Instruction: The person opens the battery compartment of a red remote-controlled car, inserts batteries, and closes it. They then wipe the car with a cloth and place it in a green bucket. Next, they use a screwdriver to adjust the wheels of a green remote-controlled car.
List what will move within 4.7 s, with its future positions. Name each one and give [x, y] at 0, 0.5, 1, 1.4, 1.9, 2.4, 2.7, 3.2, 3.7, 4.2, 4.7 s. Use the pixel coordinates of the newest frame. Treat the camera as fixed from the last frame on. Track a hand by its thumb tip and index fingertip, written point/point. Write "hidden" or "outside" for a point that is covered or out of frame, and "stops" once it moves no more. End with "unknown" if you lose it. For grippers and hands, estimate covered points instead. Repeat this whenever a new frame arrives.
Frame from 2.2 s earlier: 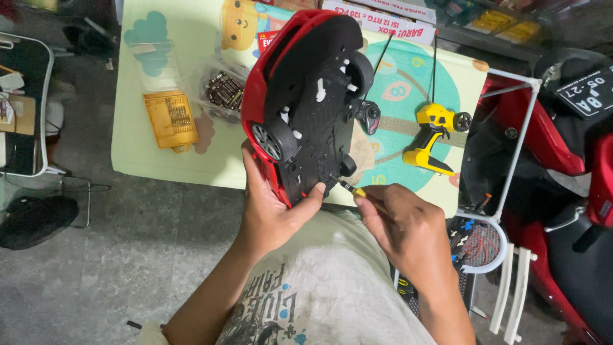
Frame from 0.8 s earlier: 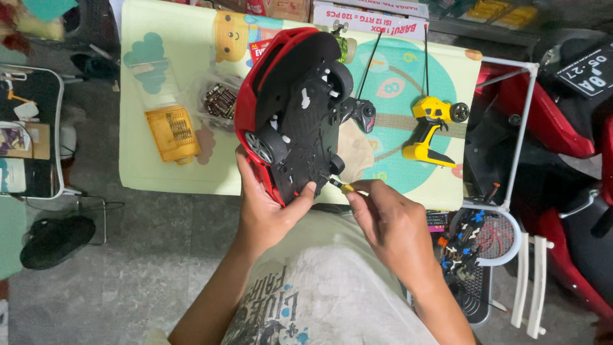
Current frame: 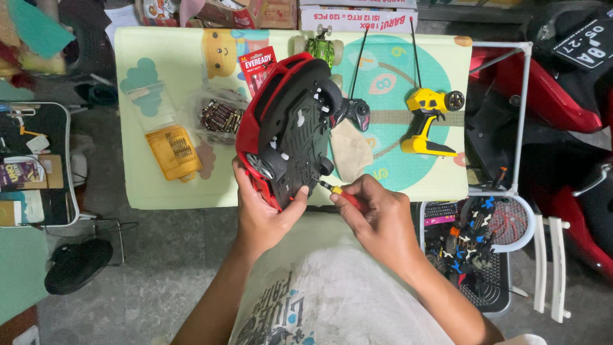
red toy sports car: [289, 131] [275, 126] [231, 122] [265, 136] [321, 144] [292, 150] [293, 154] [300, 162] [300, 164] [301, 164] [306, 165]
red and yellow screwdriver: [341, 194] [338, 192] [355, 158] hidden hidden hidden hidden hidden hidden hidden hidden
left hand: [303, 189]/[261, 147] [306, 188]/[258, 144] [270, 169]/[231, 134] [246, 163]/[268, 143] [300, 160]/[288, 128] [281, 164]/[297, 153] [270, 168]/[291, 150] [273, 167]/[294, 153] [264, 172]/[302, 151] [269, 175]/[299, 159] [279, 187]/[304, 159]
right hand: [337, 197]/[348, 195] [345, 183]/[354, 196] [351, 166]/[355, 165] [320, 151]/[321, 139] [341, 180]/[334, 142] [314, 194]/[326, 128] [331, 181]/[332, 137] [341, 176]/[338, 152] [335, 193]/[330, 176] [366, 195]/[368, 148] [370, 188]/[381, 151]

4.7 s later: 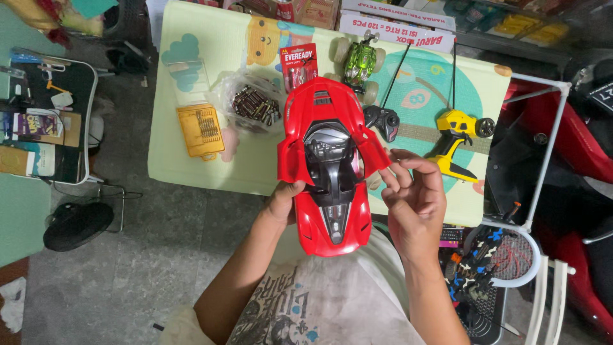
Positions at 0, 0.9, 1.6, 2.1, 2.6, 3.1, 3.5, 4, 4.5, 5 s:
red toy sports car: [328, 166] [325, 180] [310, 176] [287, 161] [290, 159] [287, 155] [286, 157] [282, 158] [284, 159] [290, 160]
beige cloth: [380, 155] [380, 155] [380, 155] [380, 155] [372, 153] [316, 172] [301, 176] [311, 181] [296, 188] [337, 183]
left hand: [298, 182]/[326, 160] [291, 163]/[335, 163] [292, 171]/[298, 162] [285, 155]/[286, 143] [284, 159]/[289, 136] [294, 157]/[289, 116] [296, 167]/[285, 115] [292, 163]/[287, 116] [296, 173]/[296, 127] [298, 165]/[293, 116]
right hand: [388, 198]/[406, 164] [375, 185]/[376, 160] [327, 205]/[336, 144] [299, 193]/[317, 144] [373, 164]/[383, 157] [316, 187]/[316, 156] [309, 197]/[307, 166] [313, 196]/[310, 173] [294, 197]/[301, 180] [343, 194]/[359, 175]

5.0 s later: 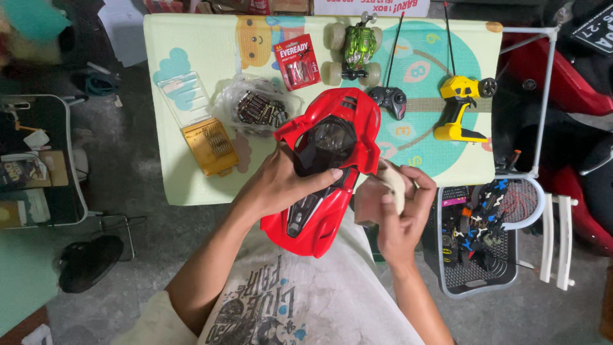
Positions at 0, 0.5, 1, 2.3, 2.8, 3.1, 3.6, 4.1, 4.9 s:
red toy sports car: [324, 171] [321, 169] [329, 174] [335, 169] [351, 173] [337, 182] [325, 178] [312, 149] [297, 149]
beige cloth: [383, 189] [357, 204] [375, 203] [367, 197] [391, 185] [375, 185] [372, 192] [331, 199] [319, 210]
left hand: [335, 175]/[315, 122] [337, 180]/[316, 124] [343, 184]/[327, 134] [348, 185]/[331, 129] [331, 180]/[321, 125] [324, 178]/[323, 150] [299, 158]/[319, 149] [306, 162]/[331, 153] [276, 185]/[321, 169]
right hand: [384, 194]/[397, 172] [355, 205]/[351, 187] [363, 204]/[371, 193] [373, 200]/[376, 181] [386, 191]/[388, 171] [376, 198]/[377, 168] [372, 188]/[368, 169] [325, 218]/[332, 198] [318, 218]/[316, 197]

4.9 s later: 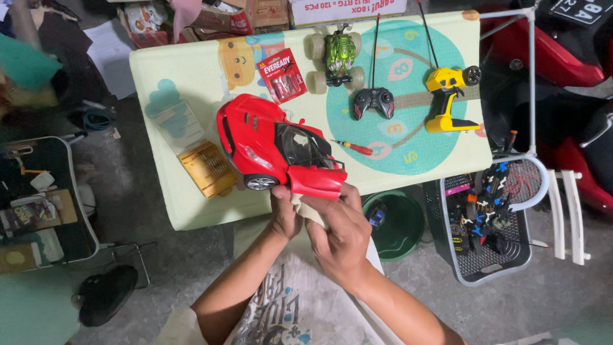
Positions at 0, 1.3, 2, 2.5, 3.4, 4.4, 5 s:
red toy sports car: [285, 153] [312, 183] [325, 204] [300, 218] [267, 301] outside outside
beige cloth: [308, 208] [328, 153] [340, 163] [356, 217] [224, 272] outside outside
left hand: [268, 190]/[311, 171] [268, 175]/[297, 151] [280, 186]/[316, 176] [272, 199]/[293, 189] [202, 305]/[232, 257] outside outside
right hand: [309, 216]/[303, 194] [329, 194]/[316, 162] [358, 187]/[348, 161] [372, 217]/[356, 203] [271, 290]/[251, 289] outside outside

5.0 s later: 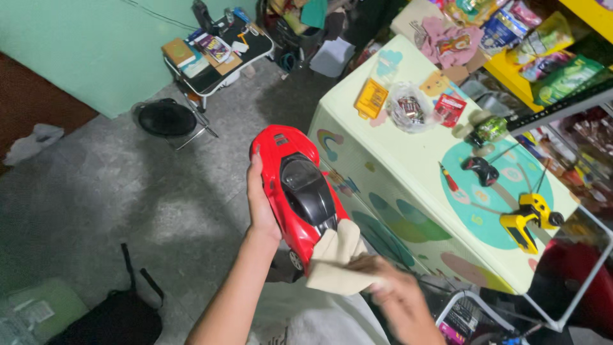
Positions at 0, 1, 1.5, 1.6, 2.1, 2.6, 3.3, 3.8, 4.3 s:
red toy sports car: [300, 196] [359, 201] [366, 211] [390, 224] [422, 208] [408, 231] [409, 229] [389, 190] [386, 187]
beige cloth: [340, 261] [421, 249] [392, 267] [389, 254] [381, 250] [432, 204] [369, 286] [360, 295] [417, 194]
left hand: [252, 155]/[292, 141] [307, 143]/[374, 137] [318, 155]/[388, 161] [345, 159]/[411, 173] [427, 240]/[419, 196] [393, 209]/[418, 221] [393, 207]/[413, 216] [367, 162]/[392, 171] [367, 170]/[385, 178]
right hand: [380, 275]/[362, 261] [479, 273]/[471, 227] [442, 272]/[423, 254] [438, 278]/[420, 247] [398, 279]/[422, 256] [464, 246]/[510, 220] [439, 322]/[465, 302] [429, 316]/[422, 295] [471, 213]/[463, 201]

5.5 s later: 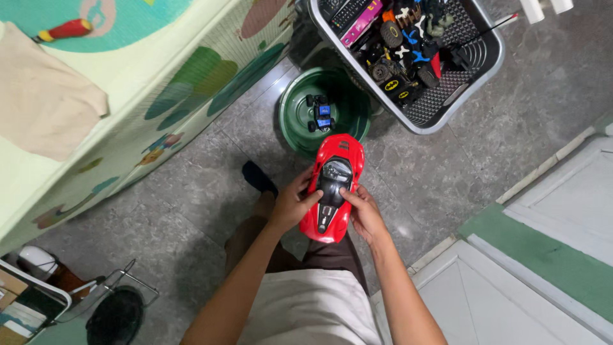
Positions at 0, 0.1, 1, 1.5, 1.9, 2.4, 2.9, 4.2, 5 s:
red toy sports car: [331, 187] [337, 174] [325, 129] [325, 138] [317, 122] [323, 139] [323, 139] hidden hidden
left hand: [322, 193]/[315, 165] [322, 182]/[316, 160] [323, 153]/[316, 139] [328, 155]/[322, 140] [318, 142]/[318, 134] [265, 194]/[287, 210] [140, 179]/[132, 152] outside unknown
right hand: [344, 191]/[343, 181] [345, 175]/[345, 168] [323, 143]/[337, 137] [321, 155]/[335, 150] [324, 161]/[329, 154] [314, 190]/[310, 190] [249, 165]/[247, 153] unknown

